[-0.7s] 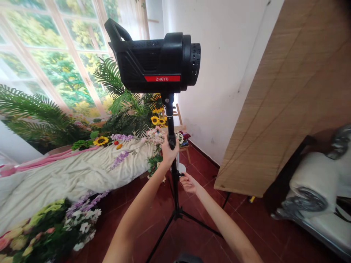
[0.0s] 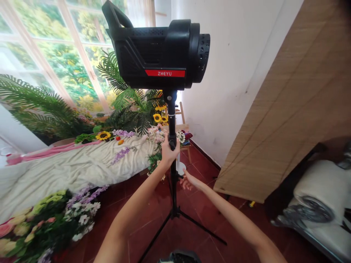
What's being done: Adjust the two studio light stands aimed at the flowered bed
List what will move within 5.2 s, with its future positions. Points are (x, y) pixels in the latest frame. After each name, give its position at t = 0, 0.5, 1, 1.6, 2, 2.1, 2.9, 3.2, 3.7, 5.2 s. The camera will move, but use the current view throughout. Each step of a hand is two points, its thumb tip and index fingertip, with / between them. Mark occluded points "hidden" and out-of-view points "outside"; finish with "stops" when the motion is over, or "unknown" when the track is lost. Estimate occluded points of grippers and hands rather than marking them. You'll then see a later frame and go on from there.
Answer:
black ZHEYU studio light on stand: (160, 57) (160, 57) (165, 112) (166, 117) (167, 117) (168, 117) (167, 116) (168, 117) (169, 115) hidden
left hand: (179, 140)/(174, 136) (179, 141)/(175, 136) (178, 159)/(175, 159) (178, 163)/(174, 161) stops
right hand: (183, 168)/(182, 183) (179, 178)/(182, 178) (179, 179)/(181, 178) (179, 178)/(181, 178) (181, 173)/(180, 180) (181, 172)/(182, 181) (181, 177)/(183, 180) (182, 172)/(182, 182) (183, 174)/(182, 182) (90, 262)/outside

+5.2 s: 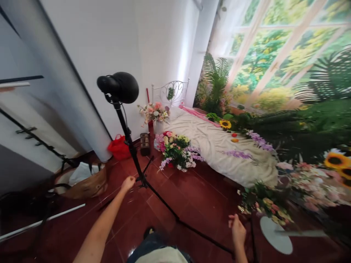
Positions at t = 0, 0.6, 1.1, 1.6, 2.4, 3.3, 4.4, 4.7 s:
black dome lamp on stand: (119, 88) (125, 90) (124, 93) (125, 95) (123, 93) (125, 92) (122, 85) (122, 83)
right hand: (236, 215)/(231, 220) (154, 166)/(154, 174) (136, 144)/(138, 148) (133, 144)/(136, 149) (136, 147)/(135, 145) (136, 149)/(133, 146) unknown

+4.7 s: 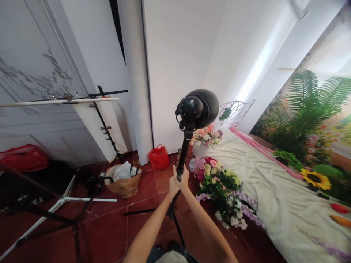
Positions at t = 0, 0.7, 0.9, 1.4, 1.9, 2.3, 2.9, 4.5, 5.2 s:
black dome lamp on stand: (198, 110) (213, 38) (211, 43) (207, 47) (205, 47) (204, 45) (206, 49) stops
right hand: (175, 166)/(177, 168) (179, 138)/(182, 140) (178, 141)/(182, 143) (178, 147)/(181, 149) (182, 173)/(182, 161) (185, 179)/(184, 180) unknown

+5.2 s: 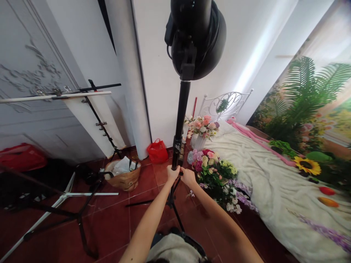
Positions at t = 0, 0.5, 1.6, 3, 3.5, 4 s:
black dome lamp on stand: (196, 35) (198, 36) (189, 36) hidden hidden hidden
left hand: (180, 166)/(178, 170) (179, 167)/(177, 171) (179, 198)/(179, 193) unknown

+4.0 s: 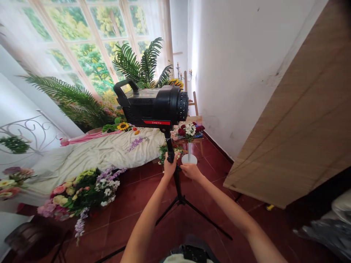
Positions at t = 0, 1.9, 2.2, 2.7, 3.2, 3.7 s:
black ZHEYU studio light on stand: (154, 107) (160, 70) (158, 3) (154, 15) (143, 21) (139, 23)
right hand: (184, 170)/(185, 173) (161, 141)/(164, 139) (157, 124)/(160, 119) (156, 127)/(161, 118) (180, 164)/(180, 162) (182, 167)/(182, 171)

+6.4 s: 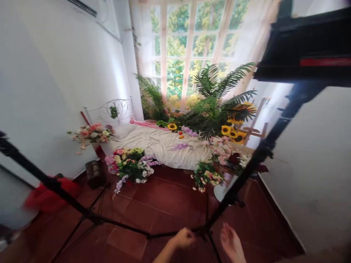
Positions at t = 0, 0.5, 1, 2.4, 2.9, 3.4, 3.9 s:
right hand: (227, 225)/(227, 224) (124, 236)/(124, 243) (45, 252)/(50, 262) (52, 182)/(48, 184) (53, 181)/(52, 180) (53, 183)/(48, 183) unknown

